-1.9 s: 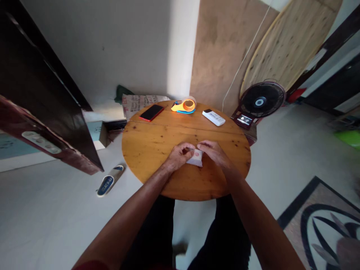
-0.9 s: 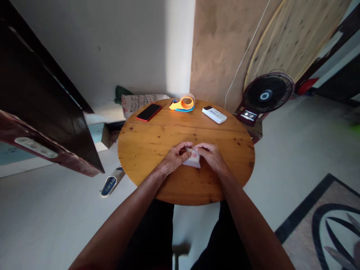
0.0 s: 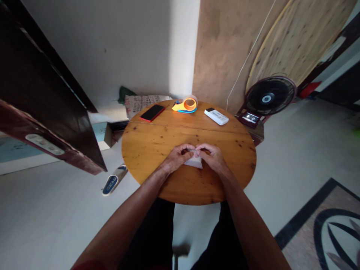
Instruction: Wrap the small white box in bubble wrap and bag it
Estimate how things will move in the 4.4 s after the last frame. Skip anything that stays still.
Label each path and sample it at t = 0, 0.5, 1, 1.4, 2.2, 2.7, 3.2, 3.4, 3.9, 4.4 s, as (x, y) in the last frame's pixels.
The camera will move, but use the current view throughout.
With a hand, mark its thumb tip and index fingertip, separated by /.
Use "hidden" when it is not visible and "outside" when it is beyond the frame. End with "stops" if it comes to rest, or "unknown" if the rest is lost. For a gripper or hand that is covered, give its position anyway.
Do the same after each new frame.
left hand: (196, 153)/(196, 150) (196, 153)/(197, 150) (195, 152)/(196, 150) (197, 153)/(196, 151) (195, 152)/(195, 152) (196, 153)/(195, 152) (196, 153)/(194, 152) (195, 154)/(195, 152) (187, 147)/(189, 145) (185, 149)/(187, 145)

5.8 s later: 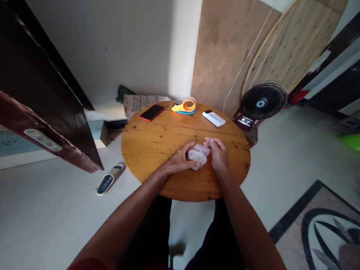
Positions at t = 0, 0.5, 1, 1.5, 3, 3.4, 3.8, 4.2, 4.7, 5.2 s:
pinkish bubble wrap sheet: (199, 155) (195, 151) (196, 150) (200, 151) (196, 146) (198, 144) (193, 142) (192, 144) stops
left hand: (198, 165)/(195, 143) (197, 160)/(191, 139) (198, 159)/(192, 140) (197, 152)/(198, 146) (190, 149)/(188, 141) (194, 150)/(190, 144) (177, 141)/(176, 142) (173, 142)/(173, 135) (177, 152)/(181, 138) (183, 147)/(182, 137)
right hand: (211, 139)/(208, 140) (205, 143)/(202, 142) (206, 141)/(203, 145) (215, 139)/(212, 141) (205, 145)/(203, 149) (205, 146)/(203, 146) (208, 145)/(206, 142) (207, 144)/(203, 145) (207, 149)/(204, 148) (216, 164)/(213, 165)

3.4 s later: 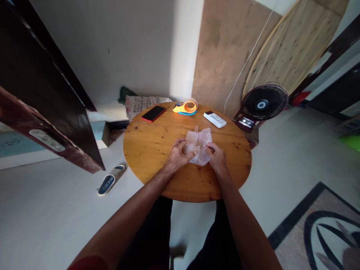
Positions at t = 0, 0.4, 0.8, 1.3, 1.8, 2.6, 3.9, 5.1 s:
small white box: (195, 152) (194, 151) (194, 151) (194, 151) (194, 151) (194, 151) (197, 152) (233, 153)
pinkish bubble wrap sheet: (199, 146) (194, 143) (193, 145) (194, 146) (194, 147) (191, 157) stops
left hand: (195, 152)/(191, 145) (178, 142)/(177, 143) (175, 143)/(174, 136) (179, 153)/(182, 139) (184, 148)/(183, 138) (185, 153)/(189, 145) (191, 161)/(189, 140) (199, 171)/(197, 152)
right hand: (206, 148)/(204, 147) (209, 146)/(207, 143) (208, 145)/(204, 146) (208, 150)/(206, 149) (217, 165)/(214, 166) (207, 171)/(202, 169) (199, 156)/(200, 148) (200, 144)/(199, 139)

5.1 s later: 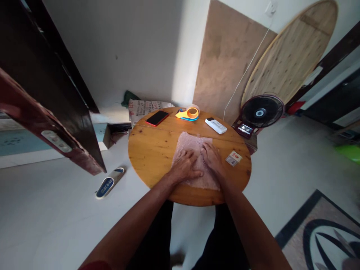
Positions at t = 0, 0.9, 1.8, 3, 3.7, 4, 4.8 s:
small white box: (234, 158) (234, 158) (234, 158) (234, 158) (232, 157) (236, 151) (199, 154)
left hand: (202, 175)/(200, 156) (191, 157)/(188, 147) (189, 154)/(186, 147) (192, 160)/(193, 151) (195, 169)/(195, 154) (195, 170)/(195, 154) (188, 160)/(191, 151)
right hand: (203, 149)/(201, 144) (204, 150)/(204, 143) (207, 150)/(208, 145) (213, 153)/(210, 145) (230, 160)/(234, 150) (232, 154)/(236, 147) (200, 160)/(200, 147)

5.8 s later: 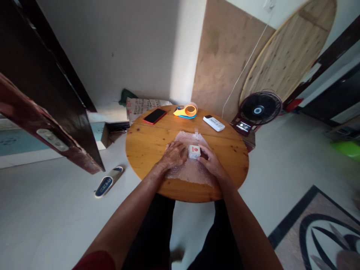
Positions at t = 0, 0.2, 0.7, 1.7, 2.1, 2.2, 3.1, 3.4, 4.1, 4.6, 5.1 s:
pinkish bubble wrap sheet: (191, 160) (191, 160) (191, 160) (191, 160) (192, 160) (191, 160) (192, 160) (193, 160) (201, 149) (197, 148) (195, 147)
left hand: (185, 156)/(187, 150) (185, 156)/(186, 150) (185, 156)/(187, 149) (184, 157)/(187, 149) (184, 156)/(187, 147) (184, 156)/(187, 147) (182, 180)/(186, 174) (186, 179)/(186, 181) (192, 145)/(193, 145) (194, 145)/(191, 140) (193, 143)/(188, 146)
right hand: (198, 158)/(197, 145) (198, 158)/(197, 146) (197, 159)/(197, 145) (197, 160)/(197, 145) (198, 159)/(197, 146) (198, 159)/(197, 146) (201, 158)/(199, 145) (204, 155)/(202, 145) (219, 147)/(209, 142) (205, 150)/(205, 147) (207, 150)/(206, 148)

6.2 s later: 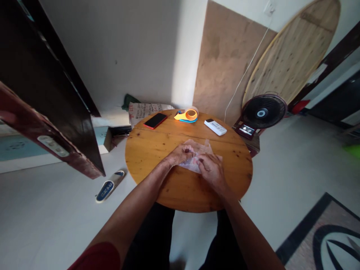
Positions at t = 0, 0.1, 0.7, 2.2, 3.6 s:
left hand: (198, 155)/(192, 156) (197, 155)/(192, 156) (195, 155)/(190, 155) (183, 155)/(177, 153) (183, 158)/(182, 159)

